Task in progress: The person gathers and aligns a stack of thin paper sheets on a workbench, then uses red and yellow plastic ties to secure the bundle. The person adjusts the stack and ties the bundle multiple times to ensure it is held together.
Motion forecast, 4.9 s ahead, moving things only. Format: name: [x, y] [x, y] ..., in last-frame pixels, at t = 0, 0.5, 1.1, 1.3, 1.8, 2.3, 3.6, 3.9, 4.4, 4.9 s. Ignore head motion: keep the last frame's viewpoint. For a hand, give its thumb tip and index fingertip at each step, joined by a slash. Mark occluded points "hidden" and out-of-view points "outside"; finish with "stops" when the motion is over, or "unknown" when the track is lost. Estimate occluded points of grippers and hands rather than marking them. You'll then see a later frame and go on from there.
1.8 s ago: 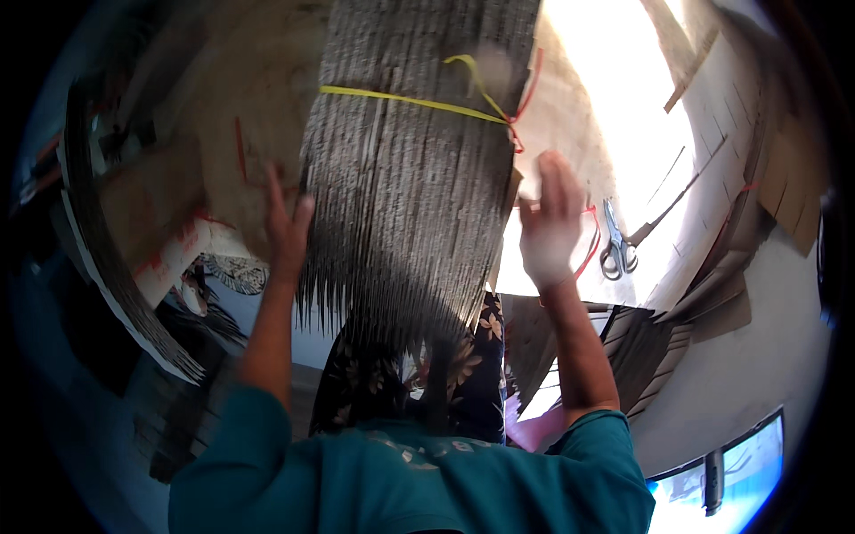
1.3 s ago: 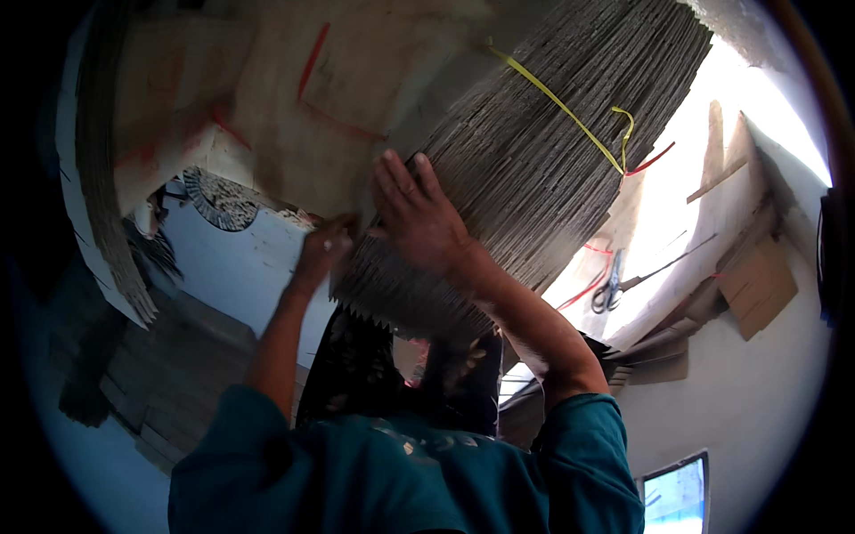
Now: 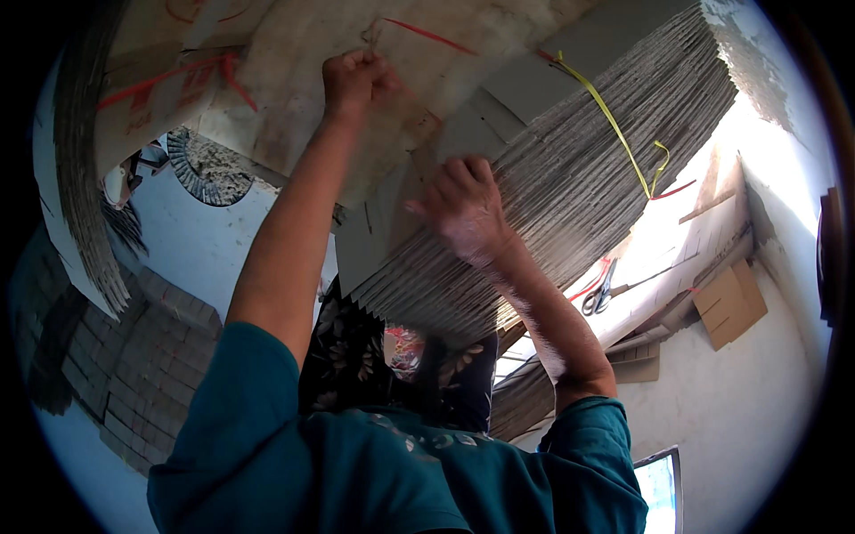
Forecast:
stack of cardboard sheets with yellow tie: [541, 174] [552, 178] [573, 201] [593, 203] stops
red plastic tie: [407, 73] [455, 134] [559, 240] [582, 263] [579, 251] [589, 264] [580, 274] [575, 280] [597, 281] [575, 269]
left hand: [387, 61]/[390, 68] [468, 194]/[467, 191] [553, 282]/[568, 284] [574, 294]/[575, 294] [560, 273]/[561, 274] [558, 275]/[566, 274] [570, 262]/[562, 267] [565, 268]/[559, 269] [598, 259]/[573, 269] [588, 245]/[555, 250]
right hand: [422, 207]/[441, 202] [428, 195]/[431, 189] [524, 297]/[549, 284] [518, 288]/[547, 270] [553, 250]/[561, 244] [568, 270]/[563, 275] [558, 285]/[564, 263] [557, 280]/[561, 277] [596, 260]/[582, 269] [580, 250]/[571, 252]

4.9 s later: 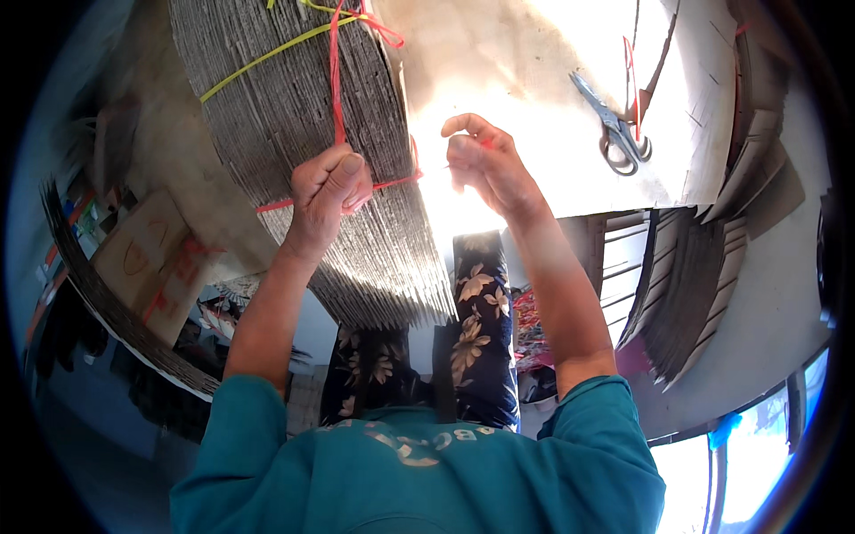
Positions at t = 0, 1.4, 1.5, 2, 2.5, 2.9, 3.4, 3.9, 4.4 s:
red plastic tie: [398, 182] [404, 181] [404, 178] [410, 177] [406, 173] [411, 166] [400, 164] [401, 175] [404, 167]
left hand: [352, 158]/[343, 194] [374, 174]/[354, 199] [372, 168]/[351, 196] [375, 168]/[359, 195] [507, 132]/[464, 132] [436, 134]/[462, 122] [419, 107]/[417, 109] [405, 168]/[420, 149] [408, 160]/[419, 155]
right hand: [453, 132]/[450, 144] [482, 116]/[471, 152] [475, 146]/[459, 153] [463, 135]/[452, 162] [432, 168]/[428, 170] [453, 158]/[433, 162] [451, 162]/[439, 163] [423, 172]/[424, 171] [426, 159]/[433, 154]

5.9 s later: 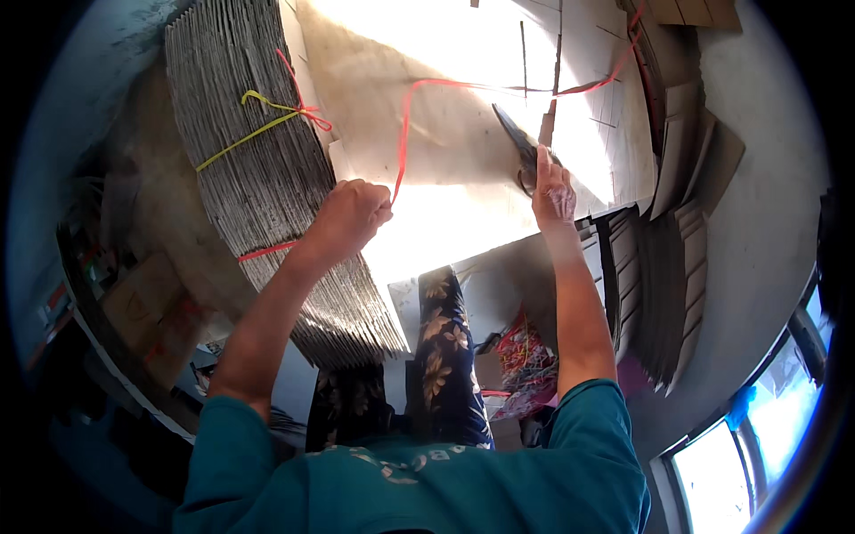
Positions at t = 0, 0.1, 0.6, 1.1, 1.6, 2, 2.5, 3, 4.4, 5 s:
red plastic tie: [274, 248] [273, 250] [339, 224] [340, 225] [341, 224] [279, 244] stops
blue-handled scissors: [524, 150] [523, 152] [448, 242] [409, 271] [385, 247] [414, 218] [470, 168] [466, 174] stops
long red plastic strip: hidden hidden hidden hidden hidden [458, 91] [439, 139] [402, 117] [500, 335] [463, 518]
left hand: [377, 216]/[374, 216] [381, 208]/[377, 209] [409, 139]/[406, 151] [433, 122]/[423, 142] [440, 129]/[432, 149] [449, 116]/[448, 132] [448, 125]/[455, 123] [409, 123]/[413, 135] [491, 271]/[510, 237] outside
right hand: [544, 180]/[541, 148] [539, 185]/[538, 147] [435, 269]/[431, 246] [394, 290]/[401, 256] [371, 273]/[384, 245] [396, 243]/[417, 231] [465, 198]/[483, 169] [597, 126]/[600, 118] [723, 205]/[713, 192] [483, 519]/[501, 491]

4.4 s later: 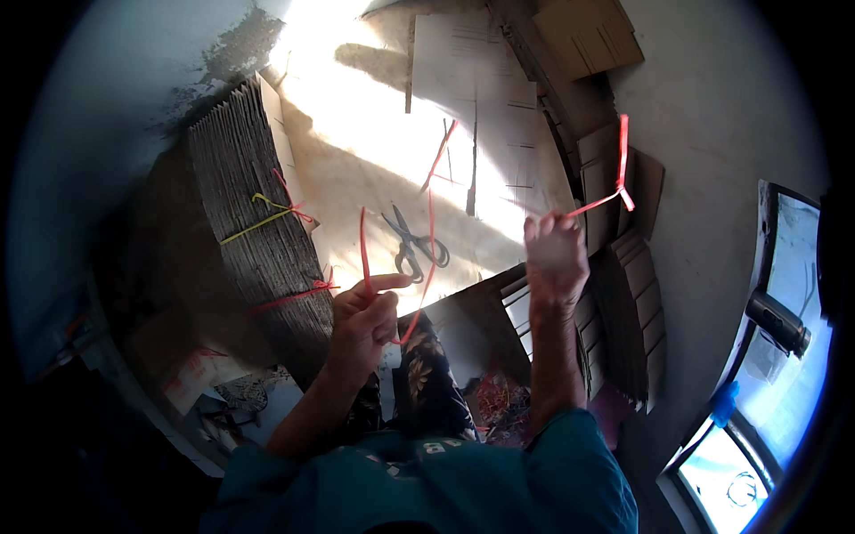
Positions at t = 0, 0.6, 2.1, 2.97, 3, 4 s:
long red plastic strip: [401, 334] [388, 457] [457, 475] [361, 521] [359, 522] outside
left hand: [392, 298]/[406, 280] [394, 483]/[408, 479] [468, 457]/[474, 450] outside/[364, 522] outside/[360, 524] outside
right hand: [584, 233]/[567, 226] [412, 473]/[417, 443] [483, 474]/[471, 477] [389, 519]/[387, 519] [387, 521]/[383, 519] outside

